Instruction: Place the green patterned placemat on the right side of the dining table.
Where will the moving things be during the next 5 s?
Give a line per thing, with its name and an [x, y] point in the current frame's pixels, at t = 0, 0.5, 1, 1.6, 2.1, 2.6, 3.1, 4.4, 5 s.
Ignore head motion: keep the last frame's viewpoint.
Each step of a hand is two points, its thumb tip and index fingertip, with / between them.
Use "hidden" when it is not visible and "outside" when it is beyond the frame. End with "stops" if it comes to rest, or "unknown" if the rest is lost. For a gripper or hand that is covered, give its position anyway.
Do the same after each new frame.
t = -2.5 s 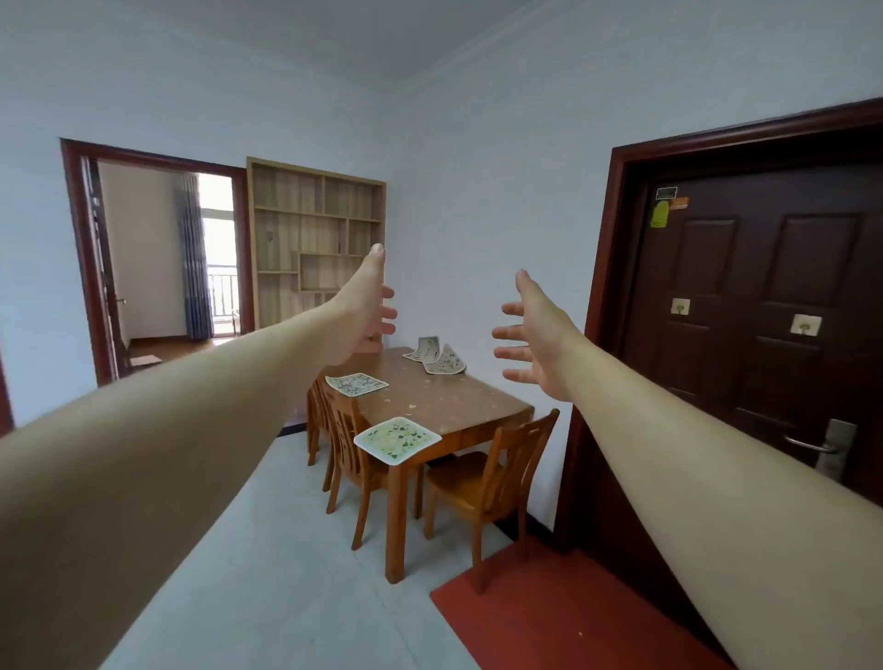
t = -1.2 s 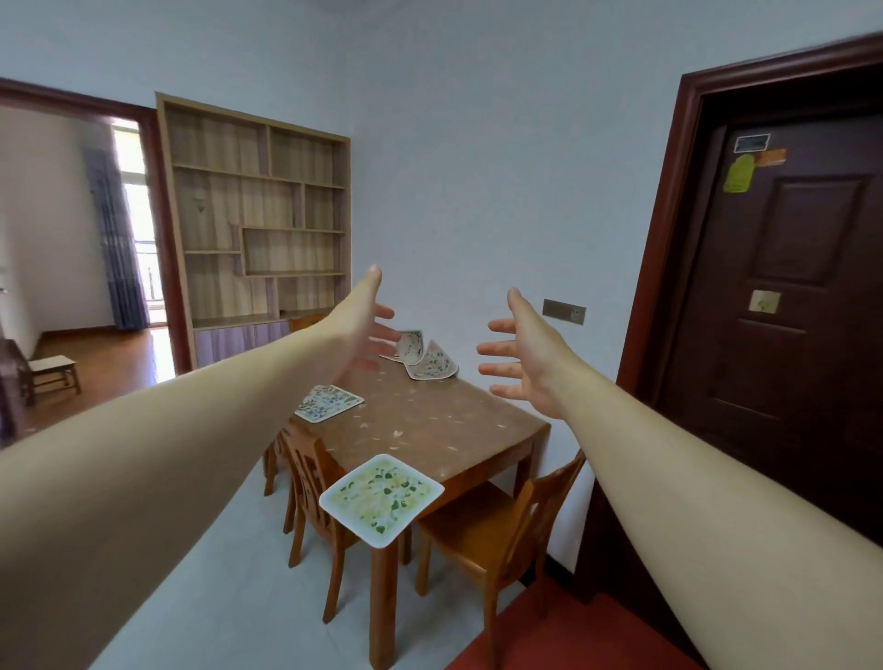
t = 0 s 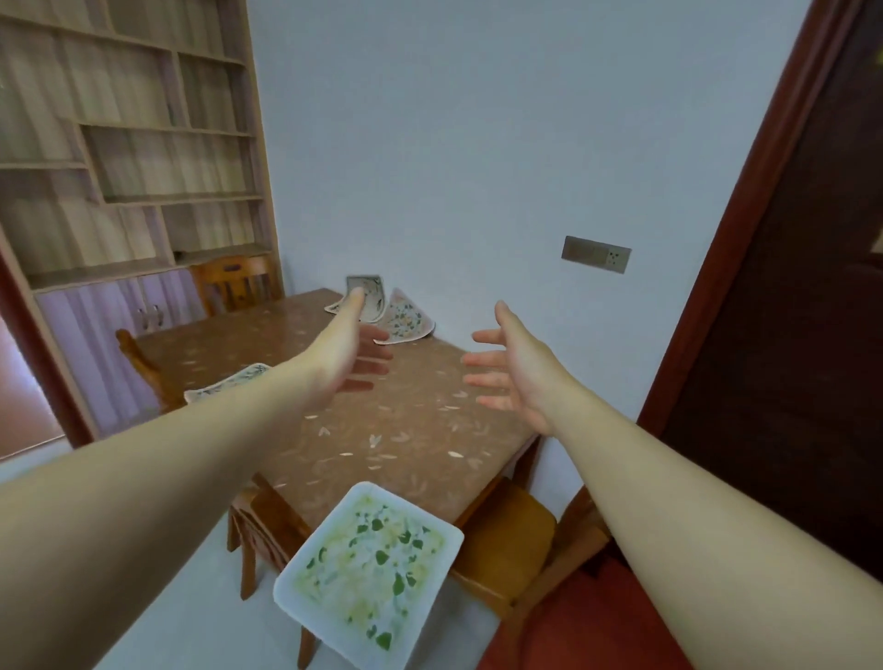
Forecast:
green and yellow floral placemat: [370, 571] [370, 571] [370, 571] [370, 571] [370, 571] [374, 567] [377, 540] [441, 437] [450, 434]
left hand: [360, 294]/[393, 343] [376, 298]/[398, 334] [376, 338]/[395, 368] [380, 421]/[387, 452] [356, 452]/[353, 488] [354, 479]/[354, 484] [355, 463]/[353, 464] [435, 383]/[433, 382] [440, 388]/[438, 391]
right hand: [499, 306]/[469, 338] [467, 309]/[446, 332] [450, 345]/[435, 364] [451, 441]/[436, 457] [476, 522]/[460, 534] [457, 530]/[456, 531] [455, 506]/[457, 504] [504, 429]/[504, 426] [513, 423]/[510, 422]

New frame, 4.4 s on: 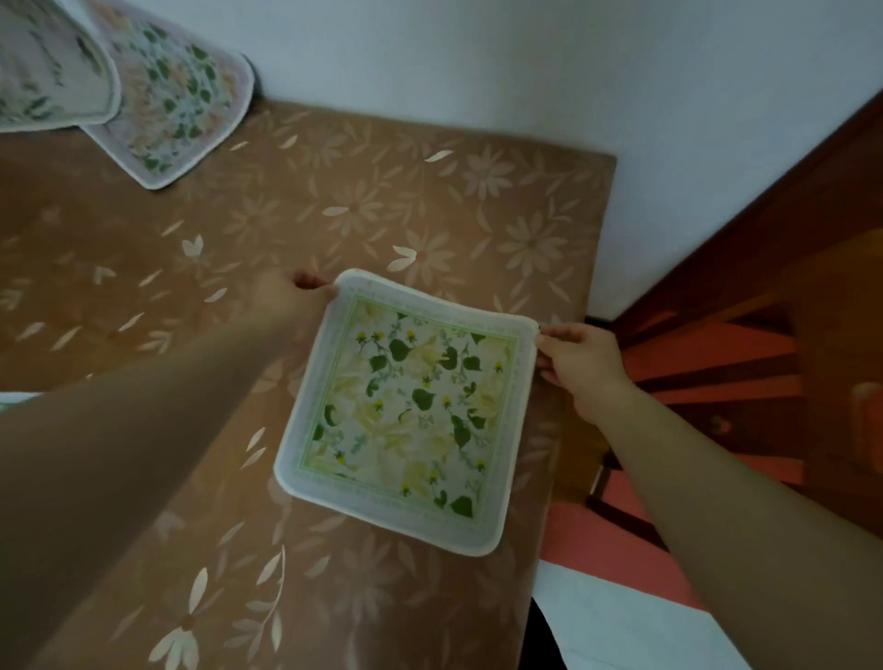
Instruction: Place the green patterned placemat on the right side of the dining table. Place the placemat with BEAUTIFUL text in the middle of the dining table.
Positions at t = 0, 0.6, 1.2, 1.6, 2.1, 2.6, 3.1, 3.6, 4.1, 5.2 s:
green and yellow floral placemat: [411, 407] [423, 369] [424, 366] stops
left hand: [335, 283]/[330, 288] [350, 274]/[350, 280] [322, 297]/[339, 329] [326, 297]/[341, 326] [328, 294]/[345, 323] [255, 334]/[294, 366] outside unknown
right hand: [537, 335]/[537, 334] [549, 305]/[543, 309] [536, 356]/[525, 366] [527, 347]/[518, 357] [528, 355]/[516, 363] [443, 372]/[435, 384] [165, 622]/[178, 609] outside outside outside

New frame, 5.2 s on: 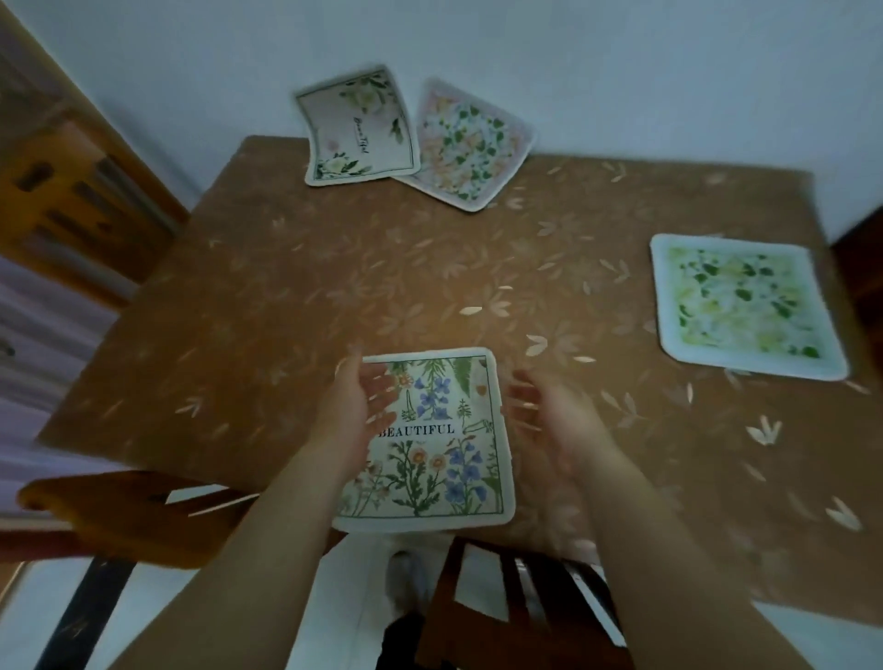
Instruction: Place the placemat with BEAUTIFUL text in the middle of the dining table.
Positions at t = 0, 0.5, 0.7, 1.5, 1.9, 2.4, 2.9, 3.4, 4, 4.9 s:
wildflower placemat with BEAUTIFUL text: [418, 432] [418, 432] [418, 432] [418, 431] [416, 430] [437, 427] [525, 422] [572, 428] [574, 430] [580, 431]
left hand: [355, 350]/[389, 370] [320, 390]/[342, 409] [304, 389]/[324, 405] [324, 420]/[327, 421] [331, 417]/[329, 417] [353, 407]/[352, 403] [445, 393]/[438, 387] [489, 392]/[485, 390] [489, 394]/[491, 394] [487, 399]/[496, 399]
right hand: [524, 367]/[505, 378] [499, 418]/[490, 426] [505, 406]/[497, 421] [504, 408]/[498, 421] [497, 415]/[499, 419] [524, 418]/[524, 419] [620, 423]/[623, 425] [667, 432]/[670, 434] [672, 439]/[672, 439] [685, 442]/[676, 442]

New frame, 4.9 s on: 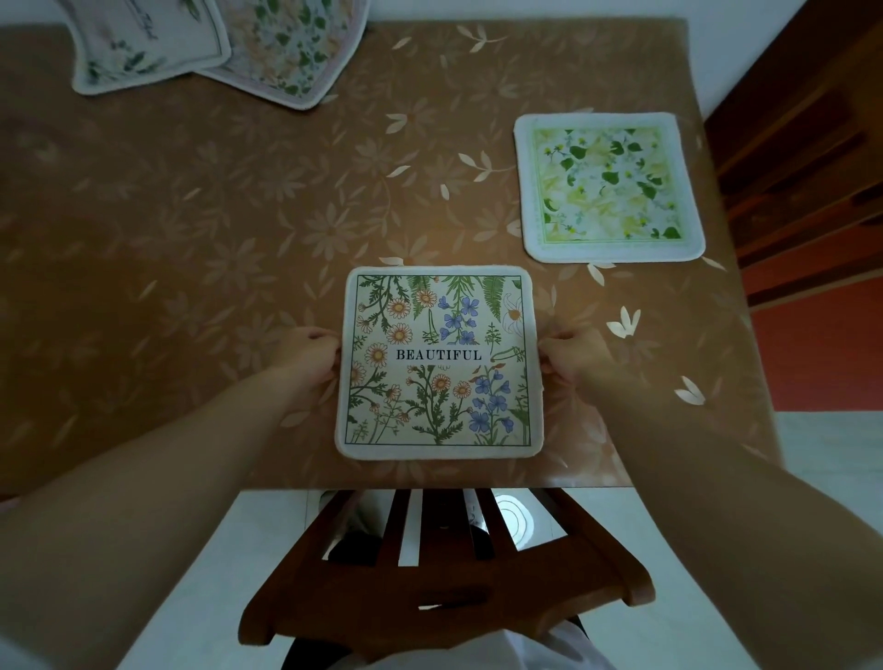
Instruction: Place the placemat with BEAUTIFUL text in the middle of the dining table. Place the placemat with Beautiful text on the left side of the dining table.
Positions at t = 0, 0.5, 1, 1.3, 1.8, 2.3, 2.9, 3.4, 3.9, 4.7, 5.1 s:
left hand: [331, 341]/[342, 338] [339, 326]/[352, 342] [147, 345]/[200, 354] outside outside outside outside outside outside outside outside
right hand: [545, 349]/[537, 351] [521, 320]/[512, 335] [375, 309]/[360, 317] [28, 405]/[29, 416] outside outside outside outside outside outside outside

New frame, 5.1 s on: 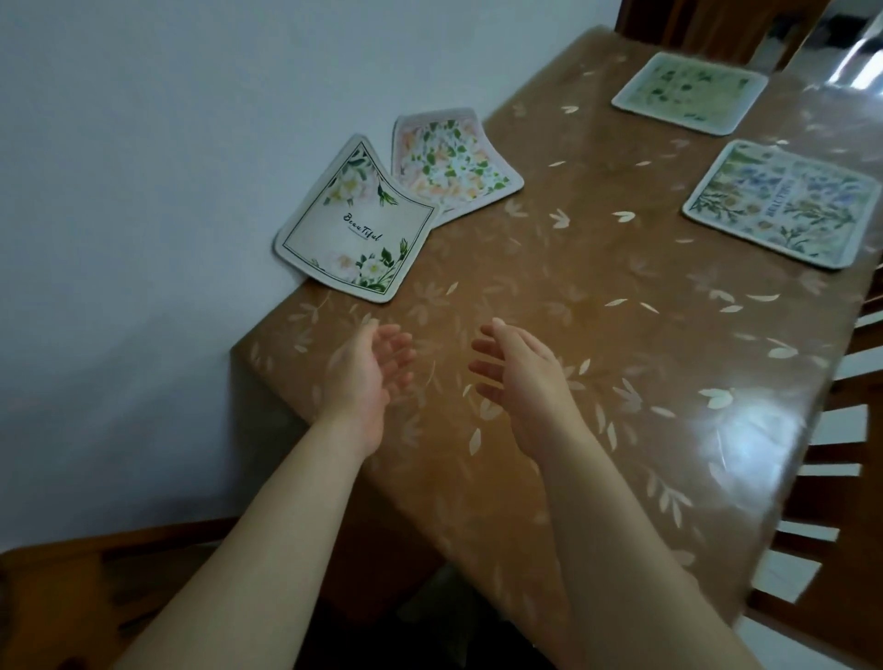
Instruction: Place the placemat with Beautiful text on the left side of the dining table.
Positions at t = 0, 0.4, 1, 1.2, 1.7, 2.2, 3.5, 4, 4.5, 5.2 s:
white rose placemat with cursive Beautiful text: [357, 227] [357, 227] [357, 227] [357, 227] [359, 224] [358, 223] [422, 350] [419, 362] [418, 368] [419, 371]
left hand: [371, 324]/[398, 330] [342, 296]/[364, 303] [287, 257]/[294, 262] [286, 258]/[295, 265] [284, 251]/[294, 263] [283, 251]/[287, 258] [324, 369]/[321, 375] [312, 375]/[311, 381] [310, 386]/[309, 391] [310, 366]/[312, 381]
right hand: [495, 320]/[477, 329] [439, 303]/[426, 314] [391, 289]/[381, 296] [392, 292]/[380, 301] [382, 296]/[379, 302] [379, 290]/[375, 299] [441, 445]/[436, 459] [417, 471]/[411, 484] [416, 478]/[410, 490] [428, 449]/[427, 461]

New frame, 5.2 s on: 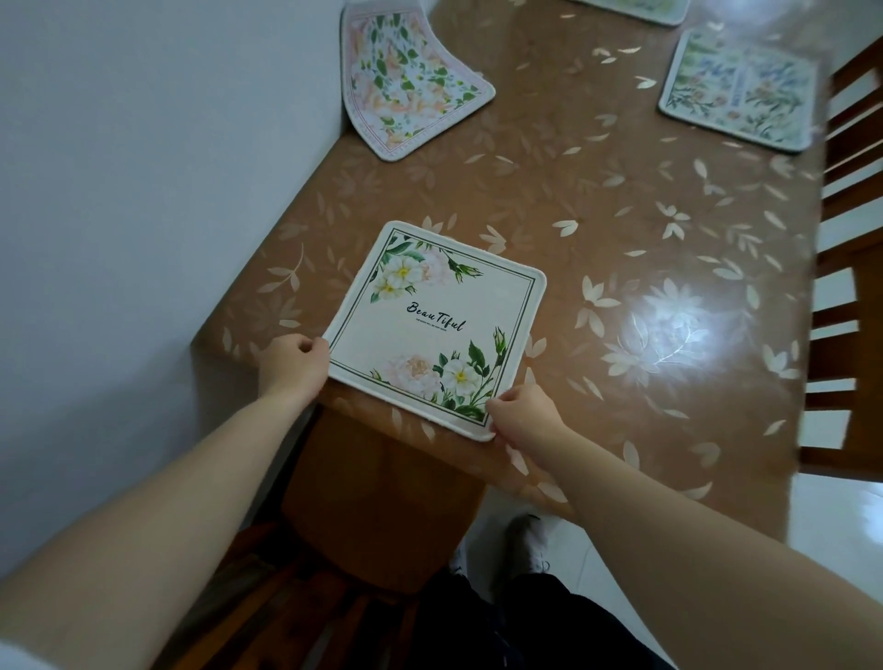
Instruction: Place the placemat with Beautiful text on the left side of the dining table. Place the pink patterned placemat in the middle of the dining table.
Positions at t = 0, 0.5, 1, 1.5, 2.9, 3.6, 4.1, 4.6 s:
pink floral placemat: [407, 79] [407, 79] [407, 79] [407, 79] [404, 71] [469, 155] [581, 224] [628, 295]
left hand: [320, 341]/[325, 358] [382, 371]/[347, 329] [406, 382]/[358, 329] [428, 235]/[400, 205] [403, 187]/[376, 169] [440, 200]/[432, 186] [606, 296]/[594, 301] [673, 384]/[665, 383]
right hand: [492, 402]/[491, 414] [463, 417]/[461, 327] [470, 422]/[457, 333] [480, 204]/[490, 191] [389, 142]/[400, 152] [534, 218]/[529, 224] [638, 301]/[630, 297] [775, 432]/[752, 402]

